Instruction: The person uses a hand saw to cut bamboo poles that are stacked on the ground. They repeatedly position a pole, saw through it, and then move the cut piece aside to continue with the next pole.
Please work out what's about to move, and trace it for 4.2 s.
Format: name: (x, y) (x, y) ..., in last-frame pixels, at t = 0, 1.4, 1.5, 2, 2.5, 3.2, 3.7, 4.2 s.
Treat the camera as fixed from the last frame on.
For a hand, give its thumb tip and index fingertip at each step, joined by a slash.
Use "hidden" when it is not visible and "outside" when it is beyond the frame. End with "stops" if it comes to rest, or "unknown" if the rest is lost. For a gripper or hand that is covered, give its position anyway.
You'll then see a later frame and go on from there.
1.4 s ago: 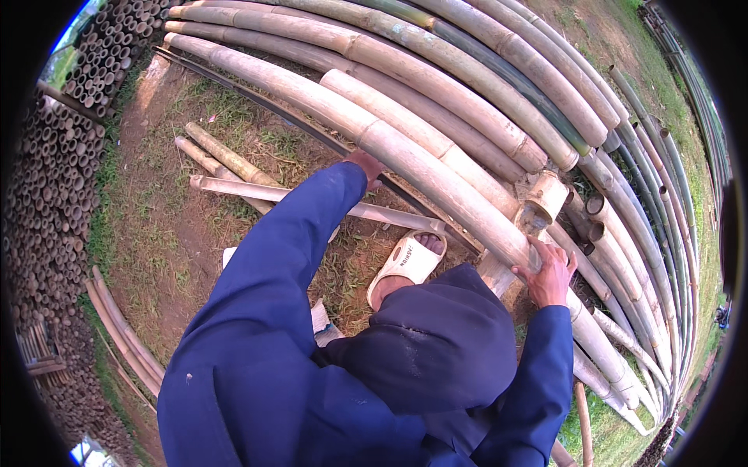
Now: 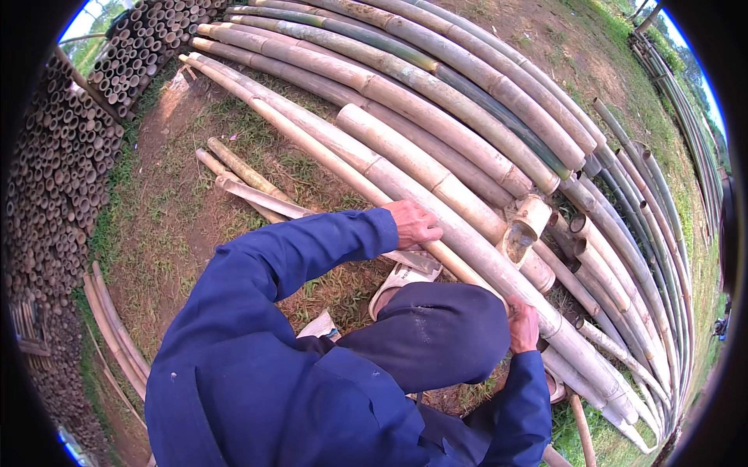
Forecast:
long thick bamboo pole: (479, 253) (488, 274) (488, 274) (493, 275) (502, 281) (490, 247) (500, 268) (501, 276)
thin split bamboo strip: (339, 167) (376, 160) (378, 161) (430, 198) (426, 193) (492, 229) (499, 250) (493, 249)
orange-handled hand saw: hidden hidden hidden hidden (542, 463) (445, 444) (440, 449) outside
left hand: (420, 242)/(427, 232) (451, 245)/(454, 221) (449, 240)/(455, 215) (477, 277)/(499, 238) (476, 267)/(500, 230) (465, 239)/(495, 202) (464, 264)/(505, 228) (465, 261)/(500, 231)
right hand: (493, 311)/(504, 302) (509, 295)/(519, 274) (506, 287)/(516, 268) (505, 284)/(518, 269) (440, 358)/(485, 334) (384, 429)/(398, 430) (393, 443)/(401, 447) outside

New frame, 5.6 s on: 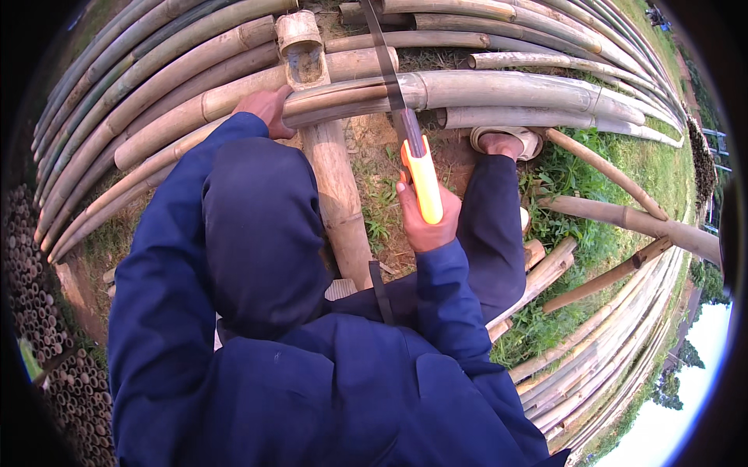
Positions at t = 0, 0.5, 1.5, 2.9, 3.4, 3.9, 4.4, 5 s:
long thick bamboo pole: (333, 105) (329, 101) (324, 96) (330, 94) (329, 99) (324, 108) (320, 115) (322, 108)
thin split bamboo strip: (199, 138) (192, 139) (165, 144) (212, 110) (212, 110) (212, 110) (186, 126) (196, 116)
orange-handled hand saw: (408, 123) (404, 113) (387, 100) (419, 213) (417, 202) (378, 120) (374, 127) (364, 120)
left hand: (289, 129)/(288, 93) (284, 128)/(287, 90) (287, 104)/(277, 79) (300, 120)/(292, 86) (301, 122)/(293, 86) (285, 136)/(285, 97) (273, 98)/(267, 80) (302, 135)/(285, 85)
right hand: (400, 188)/(405, 187) (400, 186)/(405, 184) (391, 166)/(394, 158) (416, 274)/(419, 255) (414, 258)/(416, 245) (381, 196)/(385, 194) (377, 207)/(380, 196) (370, 198)/(374, 190)

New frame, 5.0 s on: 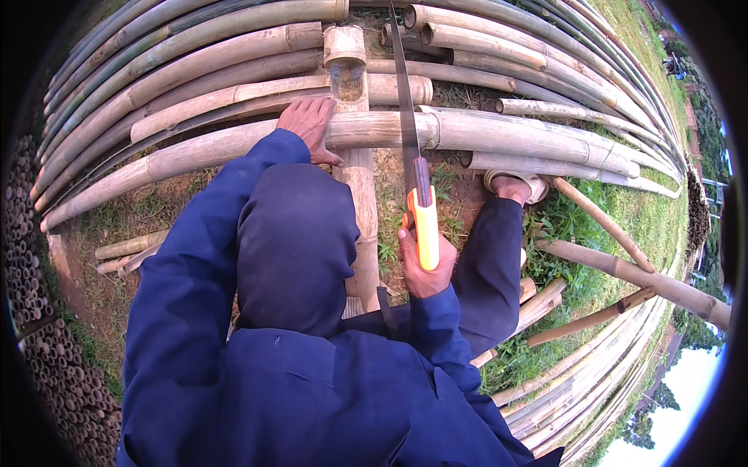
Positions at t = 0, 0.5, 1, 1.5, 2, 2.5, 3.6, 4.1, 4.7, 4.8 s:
orange-handled hand saw: (416, 161) (423, 254) (430, 249) (432, 251) (417, 197) (421, 151) (423, 202) (421, 203) (425, 266) (429, 237)
right hand: (401, 232)/(405, 225) (410, 317)/(416, 300) (416, 313)/(420, 300) (420, 322)/(424, 310) (405, 271)/(407, 273) (407, 233)/(411, 235) (408, 272)/(411, 268) (406, 277)/(409, 271) (415, 322)/(420, 306) (418, 298)/(421, 287)

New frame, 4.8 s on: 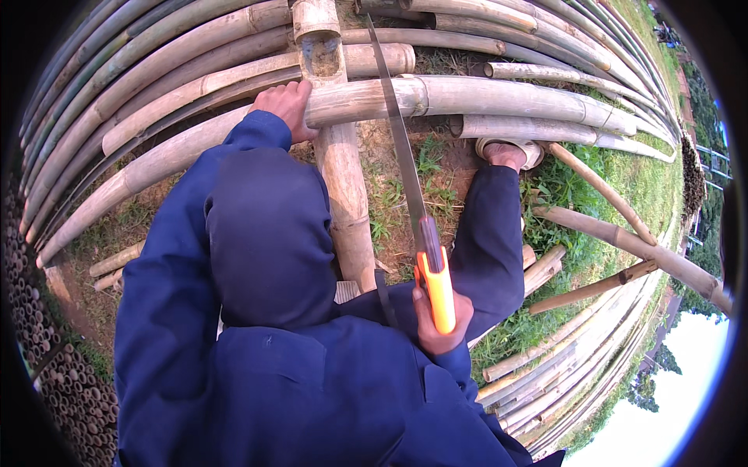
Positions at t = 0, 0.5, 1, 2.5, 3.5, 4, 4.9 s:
orange-handled hand saw: (421, 216) (419, 201) (410, 133) (409, 122) (400, 114) (389, 110) (385, 100)
left hand: (309, 130)/(301, 91) (311, 129)/(302, 89) (307, 131)/(302, 91) (311, 130)/(304, 89) (308, 131)/(301, 90) (295, 118)/(288, 85) unknown
right hand: (414, 282)/(417, 271) (416, 287)/(417, 275) (410, 230)/(412, 229) (401, 214)/(408, 222) (397, 197)/(402, 204) (377, 176)/(383, 170) (371, 170)/(386, 141)

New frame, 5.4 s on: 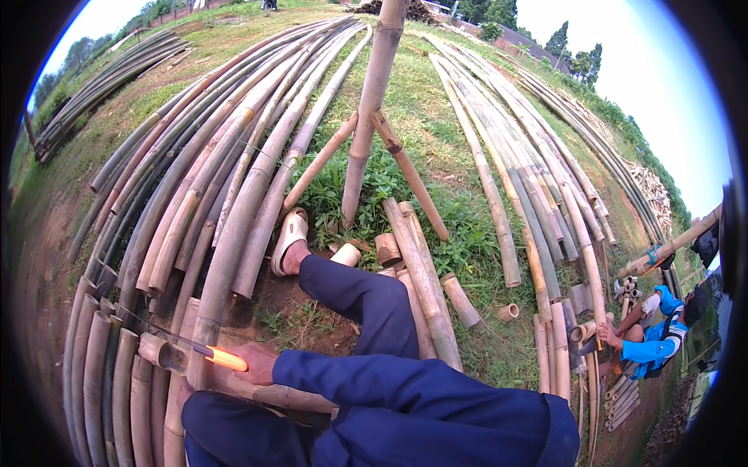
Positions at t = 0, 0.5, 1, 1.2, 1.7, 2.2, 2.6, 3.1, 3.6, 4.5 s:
orange-handled hand saw: (196, 347) (240, 357) (229, 351) (290, 364) (279, 357) (276, 359) (294, 364) (291, 365) (293, 366) (253, 361)
right hand: (233, 373)/(223, 355) (277, 384)/(275, 375) (277, 373)/(274, 368) (329, 385)/(316, 374) (315, 375)/(302, 366) (315, 380)/(300, 371) (332, 383)/(313, 372) (330, 386)/(311, 374) (331, 387)/(314, 376) (290, 384)/(283, 375)

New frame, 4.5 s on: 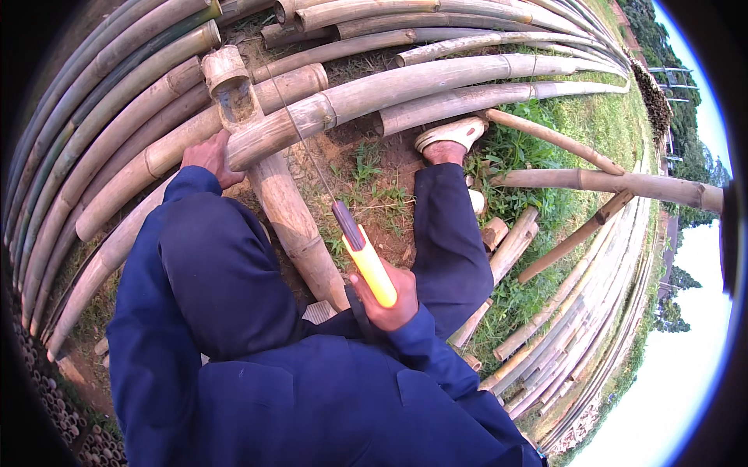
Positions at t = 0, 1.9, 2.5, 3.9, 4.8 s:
orange-handled hand saw: (339, 210) (322, 164) (353, 215) (315, 139) (330, 170)
right hand: (350, 274)/(353, 258) (343, 248)/(345, 238) (364, 281)/(365, 260) (333, 211)/(339, 207) (350, 245)/(353, 235)

